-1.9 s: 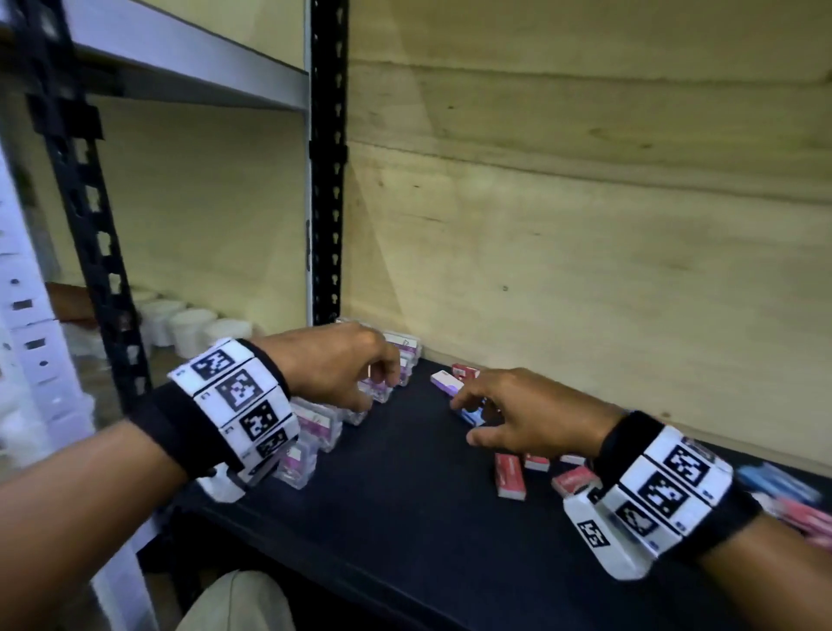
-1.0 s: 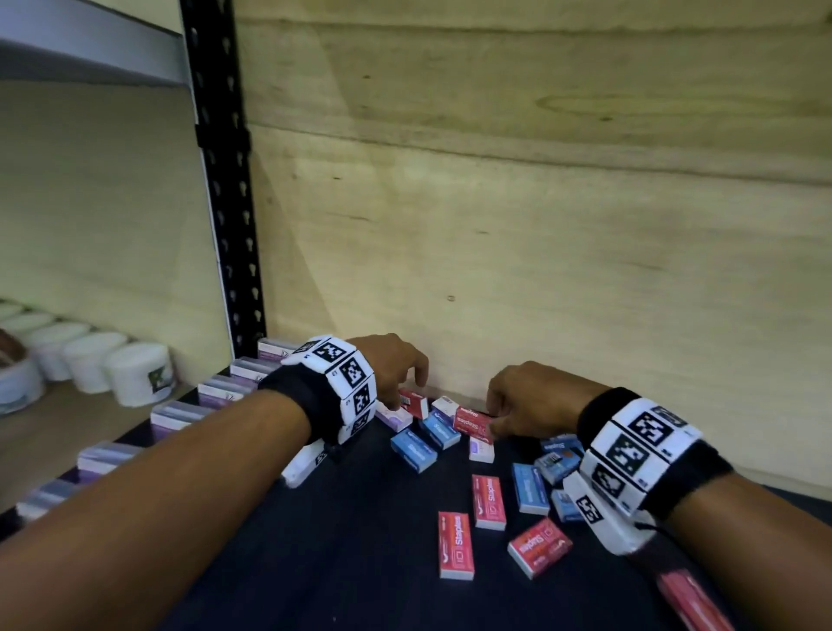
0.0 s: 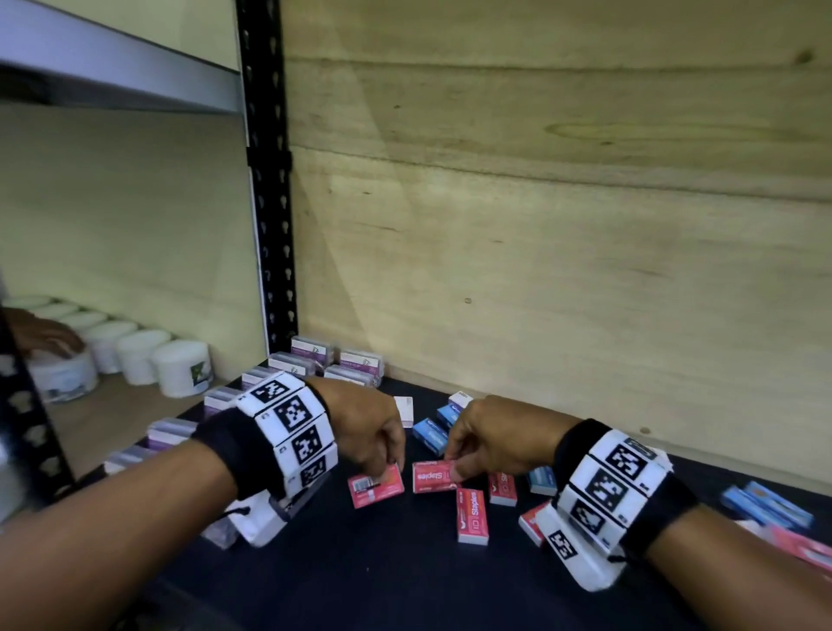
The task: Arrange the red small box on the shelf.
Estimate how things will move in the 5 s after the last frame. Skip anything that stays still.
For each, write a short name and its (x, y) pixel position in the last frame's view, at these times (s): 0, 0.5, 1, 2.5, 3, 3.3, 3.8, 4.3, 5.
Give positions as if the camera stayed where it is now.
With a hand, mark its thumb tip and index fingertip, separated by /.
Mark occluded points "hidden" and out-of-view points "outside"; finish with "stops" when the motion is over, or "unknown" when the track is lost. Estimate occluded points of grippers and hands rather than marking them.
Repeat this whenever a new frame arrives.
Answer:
white and purple small box: (403, 411) (403, 411) (404, 409) (443, 403) (697, 489) (811, 504) outside outside outside
white and purple small box: (462, 401) (462, 401) (462, 401) (519, 404) (823, 488) outside outside outside outside
left hand: (386, 469)/(404, 465) (381, 479)/(403, 473) (402, 421)/(408, 389) (439, 420)/(434, 398) (699, 516)/(668, 457) (816, 538)/(772, 473) outside/(831, 496) outside (805, 491)/(771, 449)
right hand: (448, 473)/(444, 463) (445, 470)/(444, 472) (490, 408)/(466, 381) (527, 419)/(501, 384) outside/(776, 450) outside outside outside outside

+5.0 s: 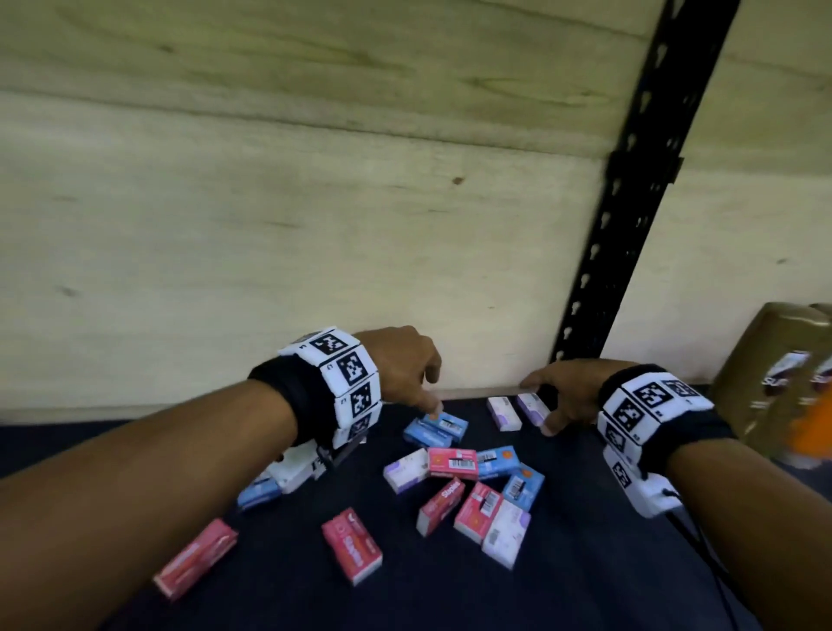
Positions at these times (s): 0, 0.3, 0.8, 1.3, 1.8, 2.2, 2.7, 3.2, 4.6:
white and purple small box: (162, 455) (162, 455) (162, 455) (159, 454) (223, 415) (478, 396) (560, 445) (545, 441) hidden
left hand: (446, 410)/(433, 377) (289, 402)/(289, 374) (94, 461)/(104, 425) (41, 473)/(60, 438) (116, 462)/(125, 428) (286, 473)/(315, 423) (292, 483)/(318, 443) (292, 482)/(315, 446) (54, 479)/(64, 446)
right hand: (542, 430)/(520, 380) (482, 417)/(466, 380) (263, 416)/(262, 393) (149, 485)/(191, 434) (219, 448)/(235, 402) (489, 420)/(469, 382) (589, 468)/(550, 427) (569, 464)/(536, 419) (199, 435)/(198, 411)

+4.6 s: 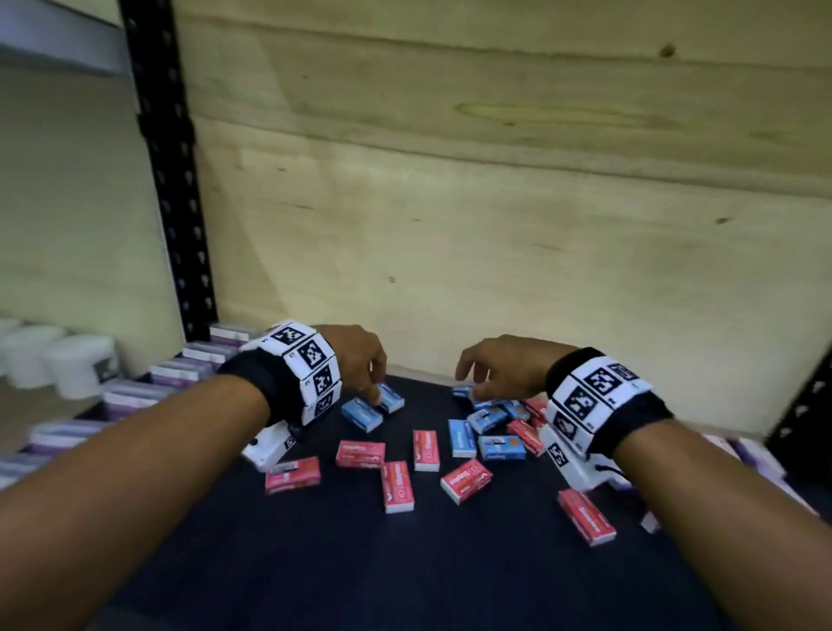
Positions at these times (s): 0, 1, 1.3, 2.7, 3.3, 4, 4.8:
red staples box: (360, 454) (360, 454) (360, 454) (360, 454) (366, 454) (361, 443) (395, 373)
red staples box: (425, 450) (425, 450) (425, 450) (425, 450) (425, 451) (443, 447) (432, 379)
blue staples box: (361, 414) (426, 384) (564, 477) (678, 603) (678, 603) (678, 603) hidden
blue staples box: (389, 398) (460, 378) (655, 480) outside hidden hidden hidden
left hand: (384, 400)/(380, 381) (434, 399)/(392, 378) (575, 508)/(534, 455) (419, 434)/(416, 405) (355, 464)/(373, 434) (366, 443)/(379, 428) (392, 374)/(384, 361)
right hand: (468, 395)/(460, 378) (479, 408)/(467, 364) (674, 528)/(653, 451) (535, 479)/(512, 429) (441, 465)/(413, 428) (452, 438)/(442, 430) (454, 372)/(452, 370)

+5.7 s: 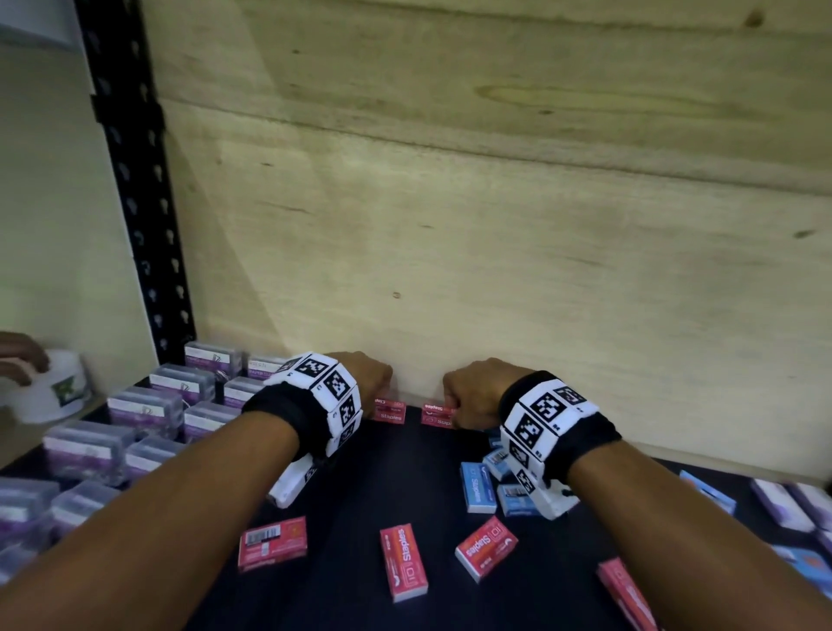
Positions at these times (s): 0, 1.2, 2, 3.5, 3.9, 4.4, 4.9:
red staples box: (273, 543) (273, 543) (283, 547) (342, 526) (379, 461) (389, 436) (390, 434)
red staples box: (403, 562) (403, 562) (402, 568) (442, 511) (450, 467) (443, 439) (444, 446)
left hand: (370, 406)/(377, 389) (378, 421)/(380, 370) (264, 588)/(282, 526) (339, 537)/(374, 501) (377, 448)/(397, 434) (376, 429)/(376, 412) (375, 432)/(375, 411)
right hand: (457, 415)/(461, 409) (450, 431)/(457, 399) (376, 607)/(409, 540) (443, 493)/(436, 480) (466, 471)/(469, 452) (463, 435)/(460, 425) (461, 446)/(467, 436)

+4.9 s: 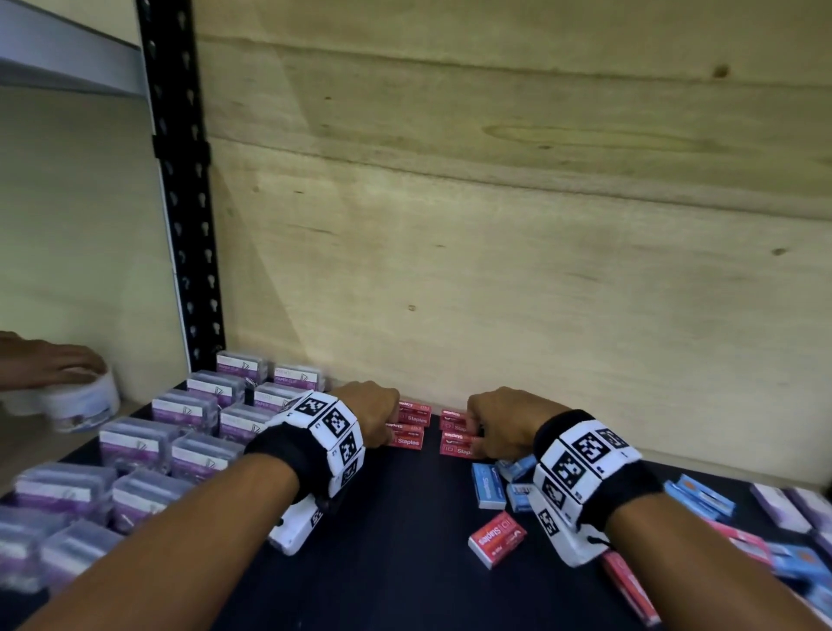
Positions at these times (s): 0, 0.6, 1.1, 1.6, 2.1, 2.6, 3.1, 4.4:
red staples box: (497, 539) (497, 539) (497, 539) (497, 539) (497, 539) (512, 538) (494, 558) (375, 486)
red staples box: (630, 587) (630, 587) (630, 587) (630, 587) (630, 587) (632, 582) (598, 572) (437, 494)
left hand: (392, 434)/(391, 415) (397, 432)/(396, 414) (400, 437)/(398, 412) (402, 451)/(395, 403) (487, 518)/(452, 496) (514, 582)/(495, 522) (485, 595)/(497, 540) (360, 491)/(357, 471)
right hand: (473, 447)/(477, 438) (470, 439)/(472, 435) (466, 446)/(468, 422) (477, 454)/(476, 419) (558, 502)/(564, 492) (626, 604)/(635, 559) (596, 608)/(593, 565) (448, 496)/(450, 482)

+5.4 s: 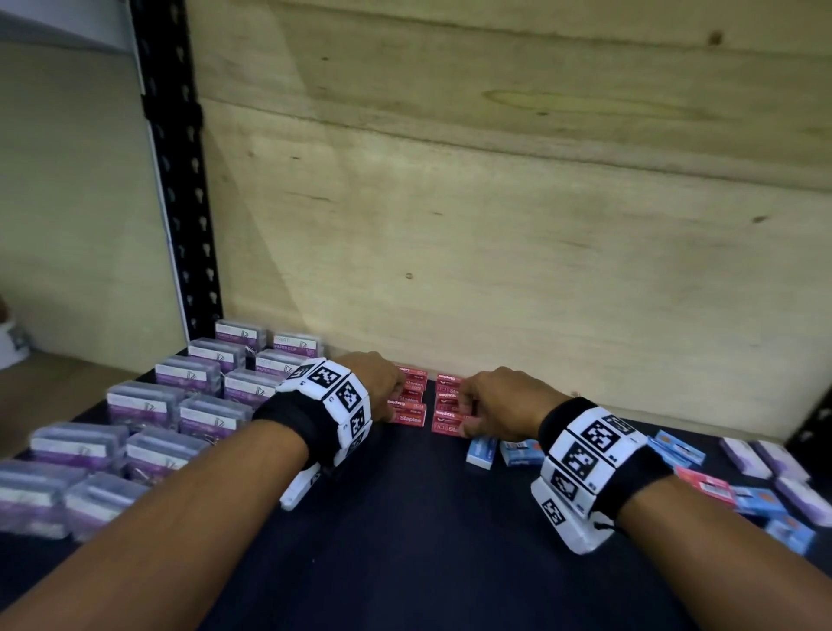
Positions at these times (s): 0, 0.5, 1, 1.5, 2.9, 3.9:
blue staples box: (481, 451) (481, 451) (497, 439) (489, 441) (488, 455) (543, 516)
blue staples box with orange sticker: (521, 453) (521, 453) (524, 456) (531, 461) (581, 488) (628, 533)
left hand: (394, 417)/(390, 397) (448, 439)/(443, 409) (499, 485)/(508, 457) (484, 489)/(492, 456) (479, 454)/(510, 447) (533, 441)/(552, 417)
right hand: (460, 431)/(465, 417) (544, 456)/(525, 430) (542, 474)/(534, 447) (551, 478)/(543, 451) (605, 509)/(595, 479) (577, 440)/(581, 416)

